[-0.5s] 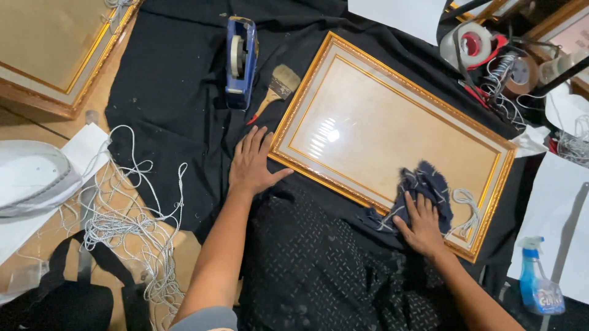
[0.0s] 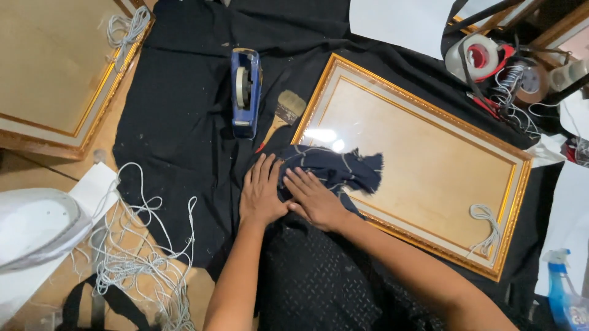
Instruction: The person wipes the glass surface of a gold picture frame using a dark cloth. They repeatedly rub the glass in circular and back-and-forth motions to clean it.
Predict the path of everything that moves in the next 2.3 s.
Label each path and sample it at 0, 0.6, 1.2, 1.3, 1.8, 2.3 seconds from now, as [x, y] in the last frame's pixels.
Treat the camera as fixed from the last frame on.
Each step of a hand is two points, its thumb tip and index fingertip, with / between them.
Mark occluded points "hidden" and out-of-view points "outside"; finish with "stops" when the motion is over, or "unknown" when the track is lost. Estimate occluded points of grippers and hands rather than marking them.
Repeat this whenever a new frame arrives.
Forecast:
dark blue checked cloth: [329, 172] [351, 91] [318, 166] [319, 166] [355, 88] [336, 155]
left hand: [292, 203]/[280, 162] [303, 195]/[280, 159] [288, 199]/[277, 162] [290, 201]/[277, 165] [302, 193]/[279, 157] [295, 199]/[280, 159]
right hand: [288, 208]/[283, 181] [323, 64]/[338, 48] [294, 194]/[284, 182] [290, 196]/[285, 176] [337, 72]/[353, 51] [305, 180]/[316, 153]

